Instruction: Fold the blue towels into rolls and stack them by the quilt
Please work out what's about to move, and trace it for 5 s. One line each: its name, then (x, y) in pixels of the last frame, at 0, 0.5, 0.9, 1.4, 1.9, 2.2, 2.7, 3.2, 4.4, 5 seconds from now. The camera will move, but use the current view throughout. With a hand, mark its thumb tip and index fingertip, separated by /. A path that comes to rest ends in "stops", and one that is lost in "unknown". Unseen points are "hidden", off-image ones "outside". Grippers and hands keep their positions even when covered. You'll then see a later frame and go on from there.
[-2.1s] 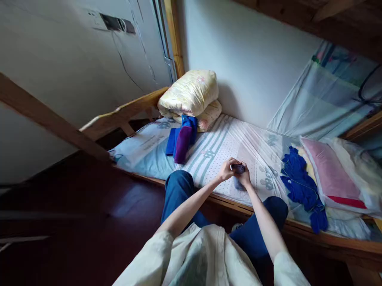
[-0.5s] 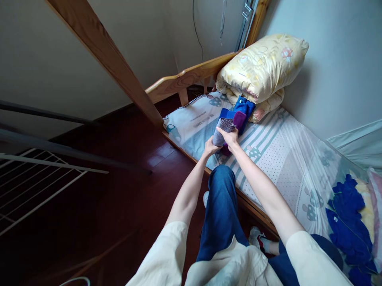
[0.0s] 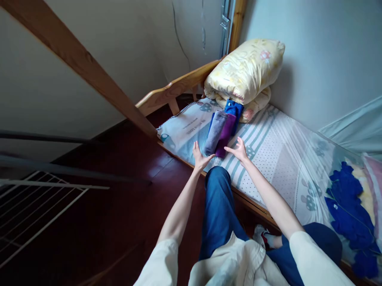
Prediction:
blue towel with green trim: (351, 218) (351, 218) (351, 218) (351, 218) (349, 218) (356, 220) (312, 212) (305, 222) (311, 230) (335, 272)
left hand: (214, 153)/(199, 140) (244, 184)/(248, 178) (260, 201)/(262, 191) (255, 200)/(260, 190) (251, 196)/(259, 189) (252, 197)/(259, 189) (259, 199)/(261, 188) (266, 231)/(272, 225) (280, 245)/(285, 249) (332, 278)/(327, 273)
right hand: (224, 147)/(236, 137) (296, 197)/(299, 195) (323, 212)/(325, 209) unknown

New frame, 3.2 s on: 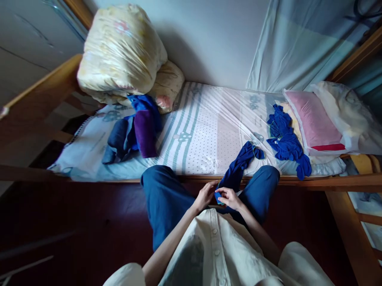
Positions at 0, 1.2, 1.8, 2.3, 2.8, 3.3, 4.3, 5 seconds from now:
blue towel with green trim: (238, 167) (234, 171) (230, 192) (250, 210) (247, 204) (229, 198) (196, 177) (214, 115)
left hand: (213, 192)/(218, 184) (221, 196)/(225, 196) (231, 195)/(234, 194) (202, 172)/(208, 167) (169, 174)/(175, 169) (128, 173)/(140, 172) (94, 167)/(98, 164) unknown
right hand: (217, 198)/(215, 192) (223, 199)/(222, 199) (234, 197)/(232, 199) (309, 226)/(297, 219) (350, 209)/(331, 205) (316, 172)/(316, 168) (286, 165)/(283, 161) (281, 111)/(278, 108)

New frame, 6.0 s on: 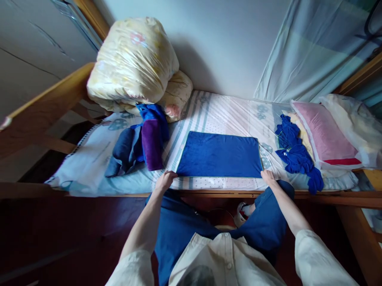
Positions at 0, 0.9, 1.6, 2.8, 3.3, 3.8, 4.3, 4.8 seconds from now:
blue towel with green trim: (221, 156) (223, 148) stops
left hand: (174, 176)/(178, 177) (203, 172)/(200, 164) (202, 172)/(200, 164) (202, 171)/(200, 164) (201, 172)/(199, 165) (227, 162)/(228, 157) (193, 162)/(198, 158) (203, 161)/(207, 155)
right hand: (263, 175)/(261, 175) (204, 161)/(203, 153) (231, 163)/(231, 156) (219, 169)/(222, 162) stops

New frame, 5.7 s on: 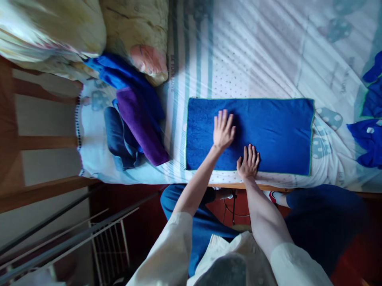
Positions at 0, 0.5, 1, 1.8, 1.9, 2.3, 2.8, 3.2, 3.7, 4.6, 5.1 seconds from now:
left hand: (235, 127)/(232, 114) (217, 114)/(211, 102) (230, 148)/(228, 135) stops
right hand: (241, 158)/(244, 146) (241, 158)/(244, 146) (241, 158)/(244, 146) (232, 153)/(231, 140) (235, 150)/(233, 137) (300, 132)/(304, 122) (224, 139)/(219, 128) (269, 119)/(270, 106) (297, 107)/(300, 96) (246, 101)/(246, 96) (245, 93)/(249, 92)

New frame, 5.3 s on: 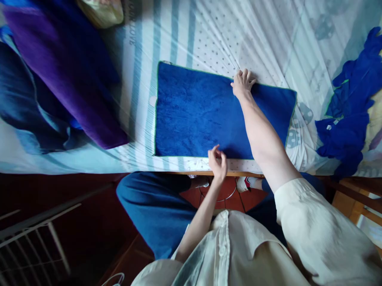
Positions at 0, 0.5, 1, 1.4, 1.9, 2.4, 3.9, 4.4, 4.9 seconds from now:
blue towel with green trim: (224, 114) (224, 114) (218, 120) (234, 158) (249, 197) (275, 255) (242, 105) (231, 133) (230, 135)
left hand: (220, 150)/(216, 142) (228, 155)/(228, 164) (230, 155)/(235, 162) (211, 184)/(212, 183) unknown
right hand: (229, 71)/(234, 73) (231, 72)/(233, 76) (233, 80)/(236, 80) (278, 79)/(283, 78) unknown

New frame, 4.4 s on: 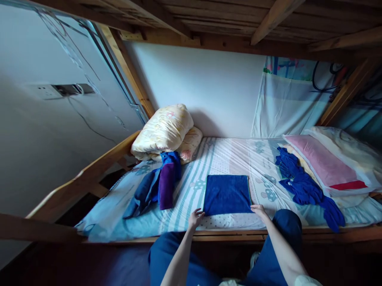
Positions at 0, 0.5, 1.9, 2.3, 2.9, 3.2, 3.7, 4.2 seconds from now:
blue towel with green trim: (227, 195) (227, 197) (226, 202) (226, 204) (226, 200) stops
left hand: (205, 211)/(203, 209) (202, 215)/(198, 213) (210, 187)/(207, 186) (208, 184)/(205, 183) (212, 191)/(208, 183) (212, 218)/(208, 209) (203, 223)/(201, 216) (204, 221)/(204, 222)
right hand: (251, 209)/(249, 208) (253, 214)/(251, 213) (245, 190)/(245, 187) (246, 186)/(245, 183) (240, 187)/(241, 181) (239, 208)/(239, 199) (251, 217)/(250, 208) (254, 218)/(252, 217)

